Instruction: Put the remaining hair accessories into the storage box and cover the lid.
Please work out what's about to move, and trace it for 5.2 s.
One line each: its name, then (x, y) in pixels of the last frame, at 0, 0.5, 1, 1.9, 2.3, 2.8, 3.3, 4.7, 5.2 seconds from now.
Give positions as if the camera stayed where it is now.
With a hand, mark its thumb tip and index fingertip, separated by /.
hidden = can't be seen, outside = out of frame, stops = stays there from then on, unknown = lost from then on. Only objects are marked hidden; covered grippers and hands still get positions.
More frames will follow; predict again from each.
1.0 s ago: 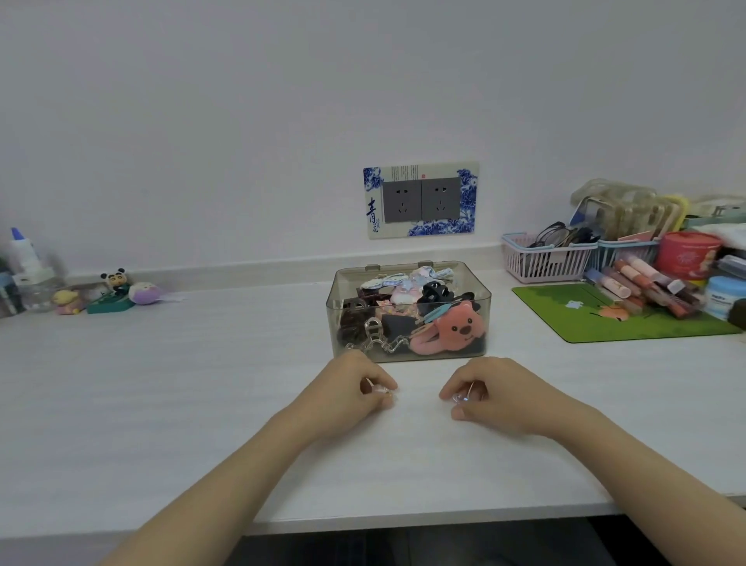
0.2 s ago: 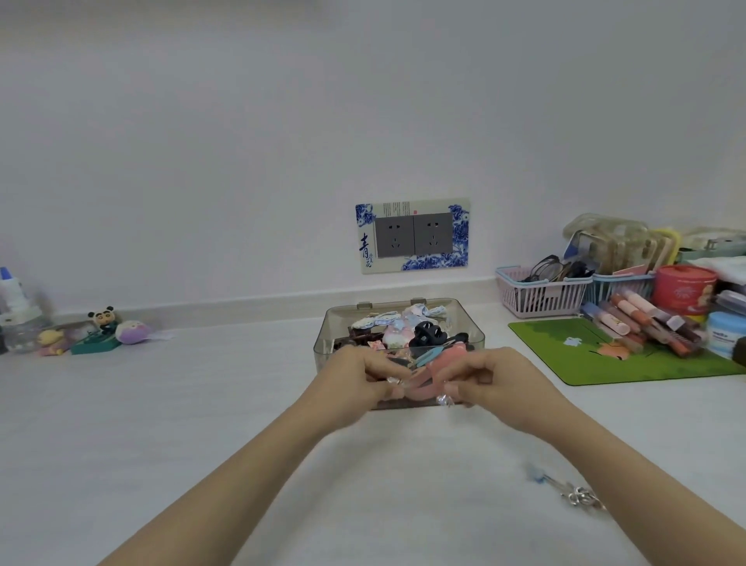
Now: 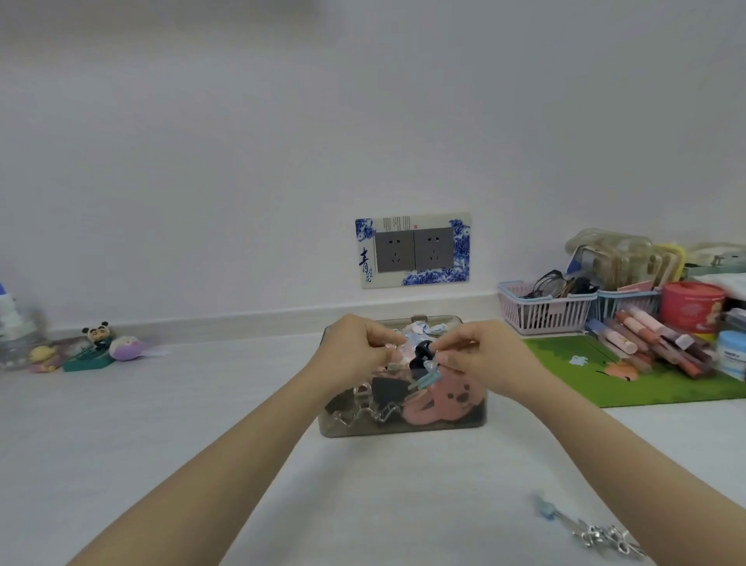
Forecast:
small clear hair clip: (431, 363) (401, 351) hidden hidden hidden hidden hidden hidden hidden
silver flower hair clip: (586, 533) (586, 533) (586, 533) (570, 526) (565, 527) (515, 510) (422, 365) hidden hidden
silver ornate hair clip: (620, 541) (620, 541) (620, 541) (614, 531) (602, 525) (547, 500) (457, 347) hidden hidden
left hand: (399, 352)/(407, 338) (387, 364)/(392, 349) (432, 356)/(440, 353) (566, 524)/(568, 502) (554, 516)/(552, 516) (500, 500)/(499, 505) (404, 358)/(408, 366) (337, 309)/(338, 323) (334, 323)/(320, 311)
right hand: (436, 355)/(429, 348) (395, 343)/(393, 342) (446, 347)/(435, 347) (592, 538)/(582, 521) (579, 530)/(572, 517) (534, 505)/(527, 490) (445, 355)/(438, 341) (441, 298)/(448, 313) (449, 317)/(450, 317)

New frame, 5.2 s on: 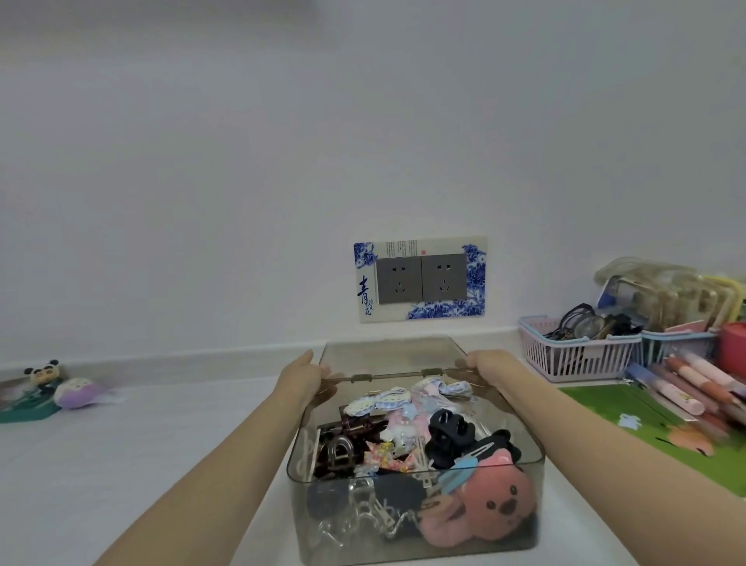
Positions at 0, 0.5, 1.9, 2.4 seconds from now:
translucent storage box with hinged lid: (415, 464) (416, 459) (389, 393) (387, 371)
left hand: (326, 370)/(310, 352) (288, 320)/(313, 325) (316, 365)/(324, 374) (327, 343)/(312, 343)
right hand: (467, 364)/(466, 362) (499, 302)/(470, 326) (450, 347)/(438, 347) (442, 337)/(445, 330)

